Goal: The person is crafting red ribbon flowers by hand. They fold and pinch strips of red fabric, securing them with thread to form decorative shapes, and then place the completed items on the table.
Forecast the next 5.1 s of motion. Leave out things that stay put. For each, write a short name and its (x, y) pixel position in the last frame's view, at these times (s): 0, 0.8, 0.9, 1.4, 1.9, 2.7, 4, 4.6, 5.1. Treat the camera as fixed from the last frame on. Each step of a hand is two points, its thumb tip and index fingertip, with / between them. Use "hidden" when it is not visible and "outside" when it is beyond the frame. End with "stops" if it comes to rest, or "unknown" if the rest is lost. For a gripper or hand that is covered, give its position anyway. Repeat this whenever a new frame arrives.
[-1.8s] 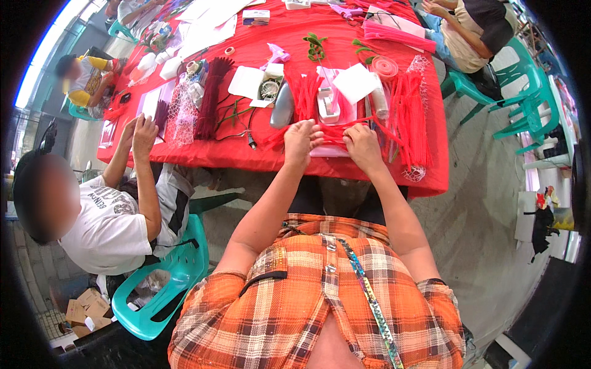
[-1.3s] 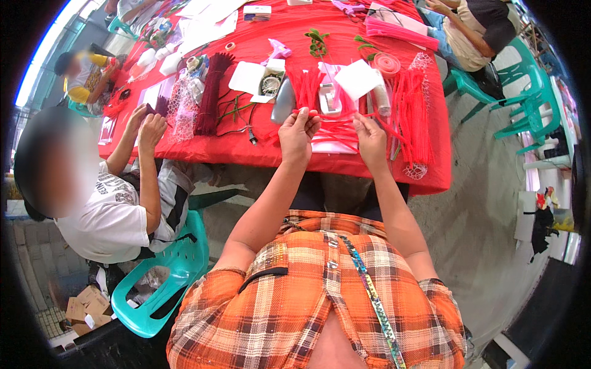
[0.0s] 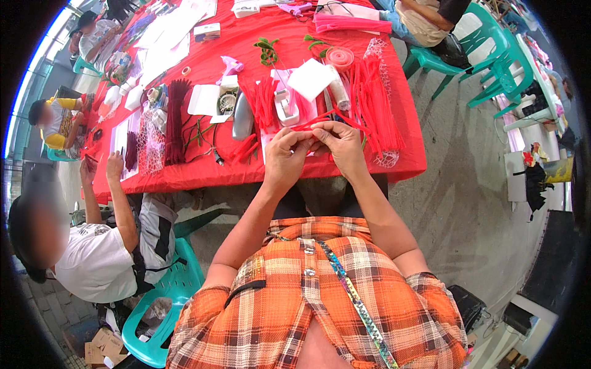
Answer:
red pipe cleaner: (311, 137) (310, 145) (312, 144) (283, 146) (251, 145) hidden hidden hidden hidden
red pipe cleaner: hidden hidden hidden hidden (284, 140) (298, 137) (306, 136) (299, 134) (297, 143)
left hand: (310, 141)/(310, 134) (303, 140)/(315, 146) (304, 147)/(313, 154) (276, 153)/(279, 154) (251, 150)/(245, 145) (293, 142)/(292, 133) (305, 139)/(304, 134) (294, 135)/(293, 138) (294, 151)/(300, 155)
right hand: (317, 129)/(312, 128) (324, 124)/(321, 126) (323, 125)/(320, 127) (303, 131)/(299, 128) (301, 139)/(302, 134) (311, 129)/(308, 129) (313, 131)/(307, 129) (305, 126)/(300, 128) (304, 127)/(300, 130)

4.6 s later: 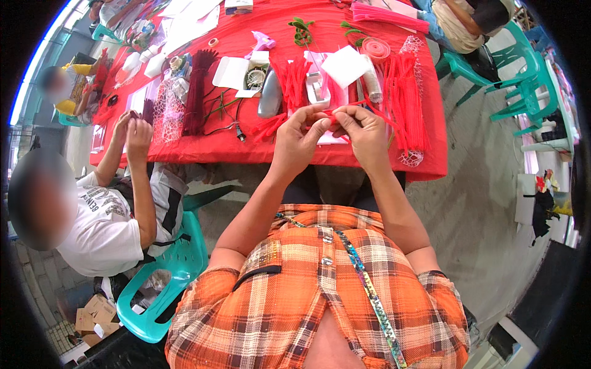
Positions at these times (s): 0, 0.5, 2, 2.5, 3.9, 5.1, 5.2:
red pipe cleaner: hidden hidden (341, 109) (338, 116) (331, 130) (322, 129) (279, 119)
left hand: (327, 119)/(325, 123) (325, 136)/(329, 140) (320, 128)/(323, 116) (332, 124)/(335, 115) (325, 128)/(326, 122) (317, 137)/(318, 130) (279, 126)/(277, 119)
right hand: (340, 112)/(333, 114) (338, 113)/(333, 116) (344, 108)/(343, 108) (348, 106)/(343, 105) (333, 115)/(330, 115) (336, 115)/(334, 115) (337, 118)/(339, 114)

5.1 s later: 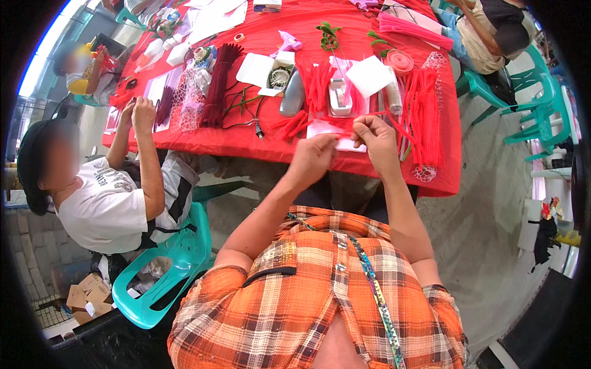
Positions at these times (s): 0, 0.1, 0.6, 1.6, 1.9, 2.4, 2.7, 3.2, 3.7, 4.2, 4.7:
red pipe cleaner: (342, 136) (300, 121) (294, 124) hidden hidden hidden hidden hidden hidden hidden hidden
red pipe cleaner: hidden (339, 136) (343, 137) (340, 138) (339, 130) (347, 135) (347, 135) (350, 138) (350, 140) (349, 145) (333, 137)
left hand: (335, 143)/(338, 136) (299, 128)/(297, 121) (294, 128)/(287, 118) (316, 119)/(318, 121) (316, 120)/(316, 123) (336, 137)/(340, 124) (339, 138)/(343, 125) (341, 140)/(347, 128) (342, 141)/(348, 130) (337, 149)/(344, 155) (320, 142)/(322, 144)
right hand: (357, 124)/(355, 123) (357, 127)/(359, 123) (350, 138)/(350, 135) (363, 134)/(359, 125) (364, 134)/(362, 127) (358, 127)/(354, 124) (355, 126)/(351, 125) (358, 126)/(351, 127) (360, 125)/(354, 128) (359, 130)/(354, 132) (351, 131)/(347, 130)

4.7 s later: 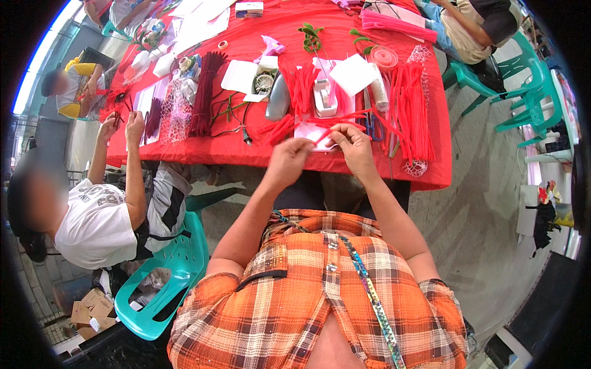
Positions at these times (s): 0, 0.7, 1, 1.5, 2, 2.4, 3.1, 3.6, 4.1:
red pipe cleaner: (320, 138) (284, 124) hidden hidden hidden hidden hidden hidden hidden
red pipe cleaner: hidden (326, 124) (346, 125) (342, 130) (341, 130) (341, 134) (343, 143) (343, 148) (300, 129)
left hand: (308, 144)/(310, 145) (283, 121)/(278, 114) (327, 132)/(329, 118) (337, 141)/(337, 136) (336, 134)/(335, 131) (337, 135)/(336, 132) (330, 149)/(344, 155) (328, 151)/(337, 161) (296, 138)/(298, 142)
right hand: (338, 130)/(334, 131) (342, 120)/(341, 115) (360, 105)/(359, 103) (354, 116)/(350, 111) (348, 120)/(340, 115) (348, 120)/(341, 118) (352, 124)/(349, 128) (360, 123)/(355, 125) (340, 122)/(338, 120)

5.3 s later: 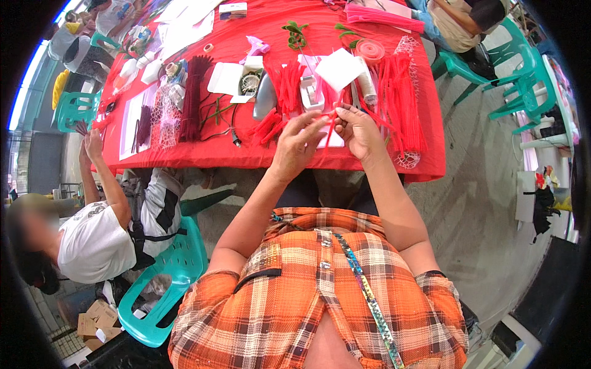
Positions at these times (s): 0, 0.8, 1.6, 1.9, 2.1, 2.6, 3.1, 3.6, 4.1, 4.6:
red pipe cleaner: (333, 120) (327, 128) (327, 139) (327, 139) (303, 131) (272, 125) hidden hidden hidden hidden
red pipe cleaner: hidden hidden hidden hidden hidden (315, 124) (328, 134) (328, 140) (330, 130) (328, 135)
left hand: (320, 132)/(324, 121) (323, 130)/(321, 128) (322, 138)/(329, 144) (318, 145)/(326, 150) (303, 139)/(303, 142) (275, 129)/(265, 121) (319, 147)/(322, 134) (322, 140)/(321, 138) (326, 133)/(325, 130) (325, 136)/(323, 131)
right hand: (342, 109)/(339, 107) (334, 116)/(328, 115) (338, 119)/(333, 119) (338, 122)/(332, 123) (332, 123)/(329, 122) (329, 125)/(329, 123) (336, 124)/(336, 125) (345, 120)/(339, 115) (334, 127)/(329, 126) (333, 127)/(327, 129)

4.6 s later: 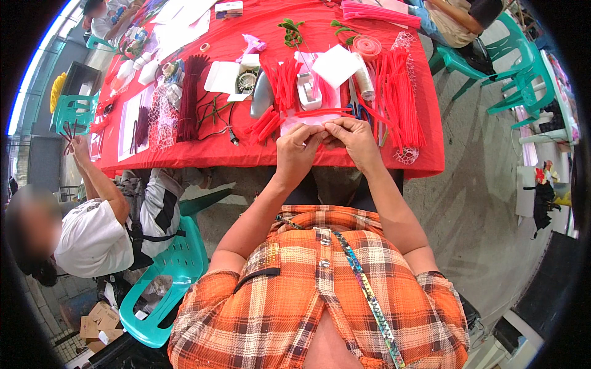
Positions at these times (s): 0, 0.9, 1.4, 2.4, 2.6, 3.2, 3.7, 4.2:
red pipe cleaner: (325, 131) (293, 131) (268, 122) hidden hidden hidden hidden hidden
red pipe cleaner: hidden hidden (318, 112) (320, 133) (322, 126) (321, 129) (320, 138) (318, 134)
left hand: (322, 133)/(320, 128) (294, 137)/(294, 139) (268, 127)/(257, 121) (317, 127)/(319, 124) (319, 127)/(318, 125) (319, 130)/(317, 125) (309, 131)/(328, 136) (311, 141)/(315, 144)
right hand: (330, 123)/(324, 125) (324, 125)/(320, 122) (327, 118)/(328, 117) (333, 114)/(327, 109) (330, 115)/(323, 113) (324, 121)/(318, 118) stops

